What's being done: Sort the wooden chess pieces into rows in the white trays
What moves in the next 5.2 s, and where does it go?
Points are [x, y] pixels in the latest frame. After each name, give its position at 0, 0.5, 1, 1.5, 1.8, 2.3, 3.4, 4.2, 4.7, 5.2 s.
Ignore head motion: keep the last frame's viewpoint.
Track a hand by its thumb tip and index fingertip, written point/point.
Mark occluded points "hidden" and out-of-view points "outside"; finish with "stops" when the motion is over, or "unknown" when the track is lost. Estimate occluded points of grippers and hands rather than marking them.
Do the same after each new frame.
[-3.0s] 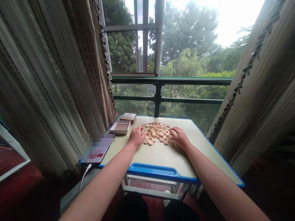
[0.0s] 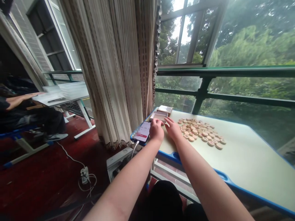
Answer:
white shallow square tray: [159, 117] [159, 117] [164, 114] [184, 132] [202, 151] [210, 156] stops
left hand: [159, 125]/[163, 124] [162, 125]/[165, 125] [163, 126]/[161, 117] [168, 124]/[167, 122] [182, 139]/[175, 136] [183, 140]/[178, 131] [204, 139]/[201, 137] [195, 132]/[189, 134] [199, 138]/[193, 136] [199, 146]/[196, 146]
right hand: [166, 124]/[163, 118] [165, 124]/[163, 122] [173, 121]/[170, 119] [201, 138]/[196, 137] [220, 172]/[213, 167] [202, 144]/[197, 140] [210, 139]/[204, 136] [209, 136]/[208, 135] [210, 135]/[205, 132] [210, 135]/[205, 132]

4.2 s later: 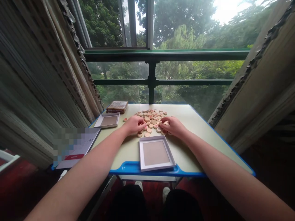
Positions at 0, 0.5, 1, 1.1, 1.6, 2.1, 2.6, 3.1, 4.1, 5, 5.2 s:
left hand: [147, 124]/[143, 126] [150, 130]/[145, 129] [152, 138]/[150, 139] [152, 137]/[151, 139] [146, 124]/[147, 124] [145, 123]/[147, 123] [146, 123]/[146, 122] [145, 122]/[146, 122] [137, 120]/[141, 119] [140, 120]/[143, 119] [140, 120]/[143, 121]
right hand: [161, 124]/[160, 122] [160, 122]/[156, 120] [160, 122]/[156, 121] [162, 122]/[157, 120] [158, 127]/[156, 127] [158, 126]/[155, 127] [157, 125]/[155, 127] [162, 122]/[159, 123] [157, 126]/[157, 126] stops

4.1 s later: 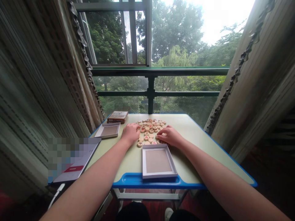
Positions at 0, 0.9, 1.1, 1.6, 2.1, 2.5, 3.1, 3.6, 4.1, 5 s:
left hand: [137, 130]/[142, 129] [140, 130]/[143, 129] [140, 130]/[143, 131] [138, 131]/[144, 132] [148, 138]/[149, 136] [148, 139]/[148, 137] [149, 132]/[145, 137] [150, 133]/[145, 137] [149, 130]/[150, 127] [147, 130]/[150, 128]
right hand: [157, 135]/[157, 136] [158, 133]/[156, 134] [157, 135]/[157, 135] [162, 134]/[156, 135] [156, 136]/[155, 140] [156, 136]/[156, 135] [164, 129]/[162, 131] [163, 135]/[165, 138] [166, 132]/[161, 132] [164, 131]/[164, 132]

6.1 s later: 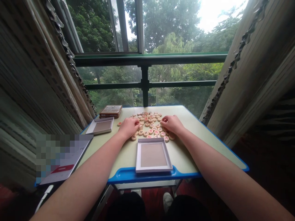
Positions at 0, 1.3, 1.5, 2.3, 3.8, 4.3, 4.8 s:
left hand: [139, 124]/[138, 125] [139, 126]/[143, 126] [140, 125]/[143, 127] [142, 124]/[144, 124] [147, 130]/[146, 130] [148, 128]/[146, 129] [146, 126]/[148, 126]
right hand: [162, 121]/[163, 121] [167, 124]/[164, 124] [167, 125]/[166, 127] [171, 126]/[169, 124] [172, 139]/[177, 138] [171, 133]/[173, 132] [160, 122]/[157, 122]

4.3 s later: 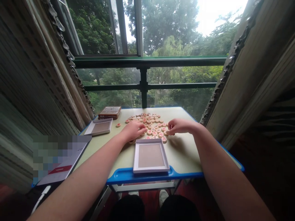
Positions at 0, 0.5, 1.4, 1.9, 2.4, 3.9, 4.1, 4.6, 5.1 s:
left hand: [146, 129]/[144, 130] [144, 127]/[146, 127] [139, 123]/[140, 123] [138, 124]/[138, 124] [139, 123]/[141, 122] [132, 128]/[132, 127] [134, 133]/[134, 132] [132, 129]/[132, 130] [130, 122]/[133, 123]
right hand: [169, 134]/[171, 133] [158, 123]/[155, 123] [159, 122]/[158, 123] [158, 123]/[157, 123] [164, 122]/[161, 119] [166, 122]/[162, 124] [158, 122]/[155, 118] [154, 122]/[155, 124] [155, 122]/[156, 124]

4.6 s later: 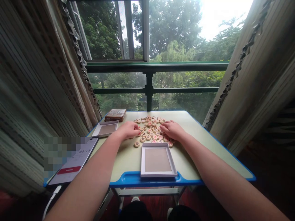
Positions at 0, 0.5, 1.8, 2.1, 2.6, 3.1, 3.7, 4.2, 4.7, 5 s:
left hand: [139, 132]/[138, 133] [136, 125]/[139, 126] [147, 124]/[148, 124] [144, 125]/[143, 127] [144, 125]/[144, 127] [144, 125]/[144, 127] [144, 123]/[146, 124] [138, 122]/[141, 122] [141, 124]/[142, 123] [139, 123]/[143, 121]
right hand: [160, 126]/[160, 128] [161, 126]/[161, 127] [155, 124]/[153, 122] [157, 126]/[155, 127] [164, 125]/[162, 127] [162, 123]/[162, 125] [161, 122]/[162, 122] [159, 122]/[159, 126] [156, 125]/[153, 124] [153, 126]/[152, 123]

